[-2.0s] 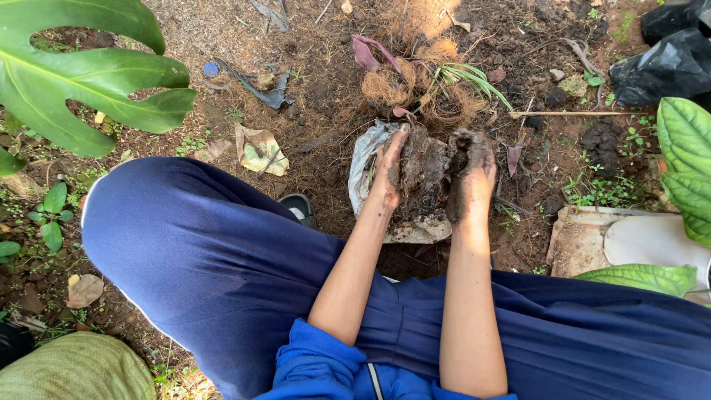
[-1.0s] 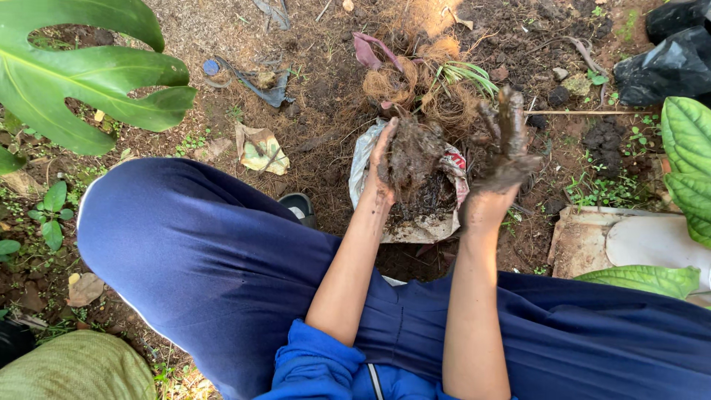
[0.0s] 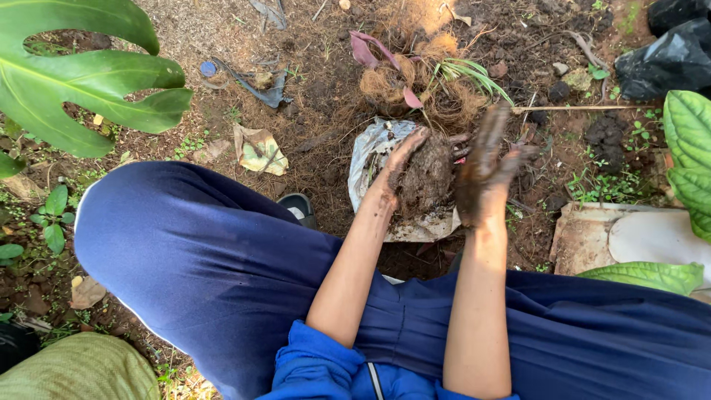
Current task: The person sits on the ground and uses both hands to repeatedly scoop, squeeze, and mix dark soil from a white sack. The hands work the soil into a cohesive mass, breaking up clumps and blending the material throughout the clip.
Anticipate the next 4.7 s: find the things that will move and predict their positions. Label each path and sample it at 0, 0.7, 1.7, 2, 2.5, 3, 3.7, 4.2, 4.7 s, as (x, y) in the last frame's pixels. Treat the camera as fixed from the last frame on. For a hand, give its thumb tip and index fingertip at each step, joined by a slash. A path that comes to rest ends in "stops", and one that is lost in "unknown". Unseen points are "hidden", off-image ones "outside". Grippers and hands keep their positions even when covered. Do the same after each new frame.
wet soil ball with a purple-leaved plant: (424, 176) (431, 166) (449, 164) (447, 165) (435, 162) (443, 162) (454, 161) (452, 164) (447, 159)
left hand: (420, 131)/(445, 135) (416, 118)/(425, 116) (464, 141)/(470, 99) (454, 130)/(430, 77) (395, 117)/(401, 61) (402, 133)/(402, 68) (406, 124)/(419, 73) (443, 127)/(437, 82) (389, 124)/(399, 56)
right hand: (524, 155)/(503, 109) (461, 138)/(439, 128) (451, 145)/(439, 127) (453, 143)/(437, 132) (467, 146)/(439, 136) (484, 147)/(451, 133) (484, 145)/(460, 133) (471, 143)/(449, 133) (478, 143)/(454, 122)

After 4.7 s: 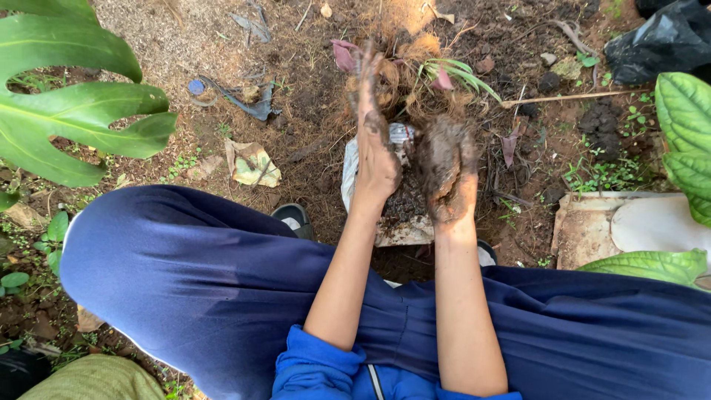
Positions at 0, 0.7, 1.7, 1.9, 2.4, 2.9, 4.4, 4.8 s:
wet soil ball with a purple-leaved plant: (440, 159) (430, 161) (438, 167) (444, 162) (453, 164) (462, 162) (444, 161) (463, 155)
left hand: (374, 131)/(381, 62) (379, 124)/(391, 59) (382, 114)/(367, 60) (398, 131)/(394, 63) (424, 148)/(422, 78) (407, 142)/(410, 72) (402, 143)/(401, 78) (429, 150)/(422, 86)
right hand: (469, 141)/(444, 122) (442, 153)/(423, 132) (455, 149)/(437, 133) (472, 160)/(447, 124) (483, 151)/(455, 123) (507, 159)/(472, 121) (480, 148)/(451, 124) (500, 151)/(474, 119)

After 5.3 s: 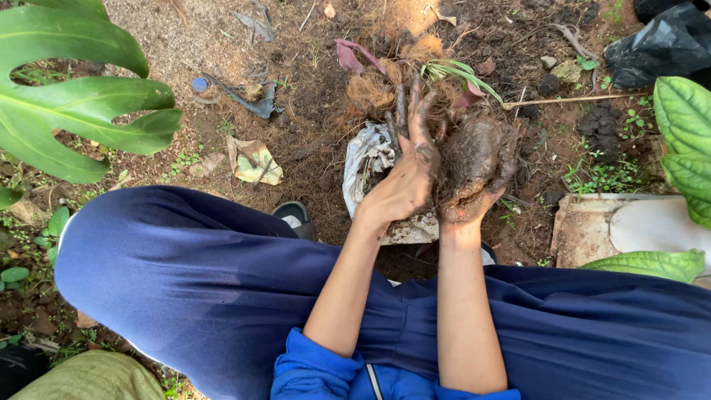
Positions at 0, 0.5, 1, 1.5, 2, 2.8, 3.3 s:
wet soil ball with a purple-leaved plant: (468, 158) (472, 152) (460, 154) (422, 143) (442, 143) (409, 147) (405, 148)
left hand: (431, 155)/(439, 93) (457, 160)/(452, 105) (453, 147)/(429, 91) (404, 117)/(426, 105) (426, 113)/(419, 99) (369, 114)/(414, 110) (364, 126)/(399, 115)
right hand: (514, 158)/(482, 121) (511, 161)/(456, 117) (503, 155)/(473, 120) (508, 141)/(468, 98) (474, 134)/(469, 109) (437, 140)/(427, 114) (474, 137)/(433, 117)

